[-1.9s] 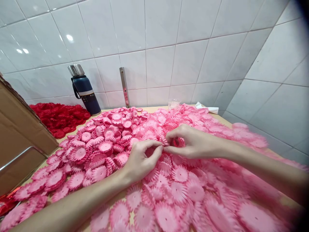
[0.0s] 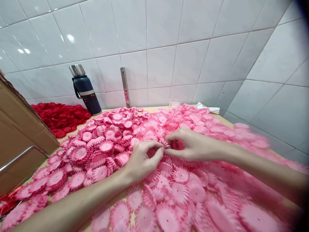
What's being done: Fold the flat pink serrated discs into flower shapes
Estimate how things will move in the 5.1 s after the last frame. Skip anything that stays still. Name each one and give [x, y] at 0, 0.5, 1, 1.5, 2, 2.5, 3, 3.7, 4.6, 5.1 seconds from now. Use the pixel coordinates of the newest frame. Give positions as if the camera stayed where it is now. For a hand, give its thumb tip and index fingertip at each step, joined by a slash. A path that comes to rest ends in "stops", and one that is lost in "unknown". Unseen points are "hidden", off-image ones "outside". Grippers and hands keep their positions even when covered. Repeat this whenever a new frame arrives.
pink serrated disc stack: [164, 145] [164, 145] [164, 145] [164, 146] [164, 146] [164, 146] [164, 146] [165, 141] [162, 138] [163, 140]
left hand: [163, 150]/[170, 153] [163, 150]/[170, 153] [163, 150]/[169, 153] [163, 150]/[169, 153] [163, 151]/[169, 153] [162, 151]/[169, 153] [162, 151]/[170, 154] [164, 147]/[169, 150] [160, 142]/[161, 151] [163, 144]/[162, 155]
right hand: [166, 152]/[179, 153] [165, 153]/[179, 153] [166, 153]/[179, 153] [167, 153]/[178, 153] [167, 153]/[178, 155] [168, 154]/[179, 154] [168, 153]/[178, 154] [166, 151]/[179, 151] [167, 144]/[170, 150] [168, 148]/[166, 150]

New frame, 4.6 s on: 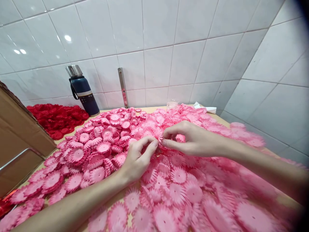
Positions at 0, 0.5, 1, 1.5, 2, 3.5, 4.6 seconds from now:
pink serrated disc stack: [159, 138] [160, 141] [161, 142] [163, 145] [162, 144] [162, 142] [160, 149]
left hand: [157, 142]/[158, 152] [160, 144]/[159, 155] [162, 145]/[160, 156] [166, 152]/[165, 159] [166, 151]/[165, 158] [164, 150]/[165, 157] [161, 146]/[161, 156]
right hand: [164, 144]/[167, 150] [165, 148]/[163, 151] [165, 151]/[163, 153] [171, 150]/[169, 158] [172, 150]/[168, 157] [168, 152]/[170, 151] [173, 135]/[177, 130]

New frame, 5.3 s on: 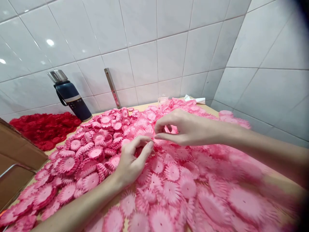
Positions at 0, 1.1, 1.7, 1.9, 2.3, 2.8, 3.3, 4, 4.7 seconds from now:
pink serrated disc stack: [154, 140] [148, 141] [148, 143] [148, 143] [148, 143] [150, 141] stops
left hand: [152, 145]/[155, 146] [147, 143]/[147, 137] [156, 151]/[150, 135] [157, 151]/[156, 136] [151, 145]/[154, 139] [153, 147]/[154, 132] [157, 153]/[155, 134] [158, 151]/[154, 134] [158, 150]/[155, 134]
right hand: [160, 138]/[162, 142] [156, 154]/[156, 150] [153, 143]/[158, 149] [152, 143]/[159, 148] [152, 145]/[157, 150] [152, 146]/[155, 151] [157, 151]/[159, 152] [155, 147]/[159, 152] [155, 148]/[160, 152]

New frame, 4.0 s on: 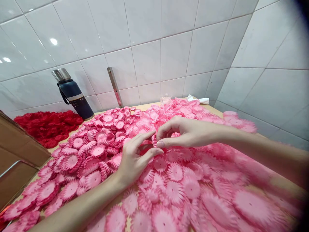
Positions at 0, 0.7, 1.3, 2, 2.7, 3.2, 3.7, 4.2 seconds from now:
right hand: [158, 146]/[162, 151] [158, 147]/[162, 152] [158, 147]/[162, 152] [158, 148]/[160, 152] [158, 148]/[165, 153] [158, 148]/[164, 153] [159, 148]/[168, 152] [158, 148]/[169, 152]

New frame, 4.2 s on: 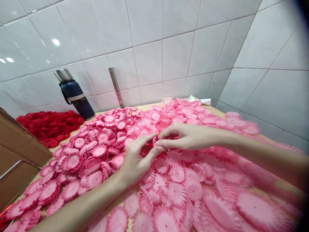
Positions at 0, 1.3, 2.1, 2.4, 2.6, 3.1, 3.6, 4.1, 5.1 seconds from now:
left hand: [162, 149]/[160, 136] [163, 148]/[163, 138] [163, 149]/[162, 139] [163, 148]/[163, 139] [162, 148]/[163, 139] [162, 148]/[162, 137] [158, 148]/[156, 132] [158, 149]/[156, 133] [156, 146]/[154, 146]
right hand: [160, 149]/[170, 153] [160, 149]/[172, 152] [160, 149]/[173, 153] [160, 149]/[173, 153] [159, 149]/[173, 152] [160, 149]/[171, 153] [156, 145]/[163, 153] [158, 144]/[164, 150] [159, 143]/[162, 148]

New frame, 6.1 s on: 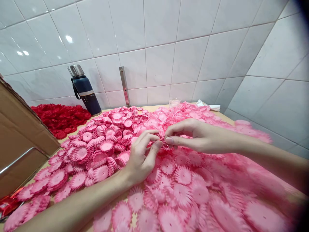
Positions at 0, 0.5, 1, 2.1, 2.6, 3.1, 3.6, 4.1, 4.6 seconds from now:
thin pink serrated disc: hidden hidden hidden hidden hidden [168, 133] [174, 118] hidden hidden
left hand: [159, 143]/[162, 145] [160, 142]/[162, 146] [167, 147]/[163, 150] [160, 143]/[160, 147] [161, 143]/[163, 146] [161, 144]/[161, 147] [163, 148]/[165, 149] [164, 147]/[166, 149] [163, 144]/[166, 147]
right hand: [167, 144]/[168, 149] [167, 145]/[169, 150] [168, 146]/[167, 150] [176, 134]/[177, 141] [169, 136]/[173, 142] [167, 133]/[178, 140] [176, 117]/[179, 121] [172, 119]/[174, 113] [166, 152]/[172, 150]

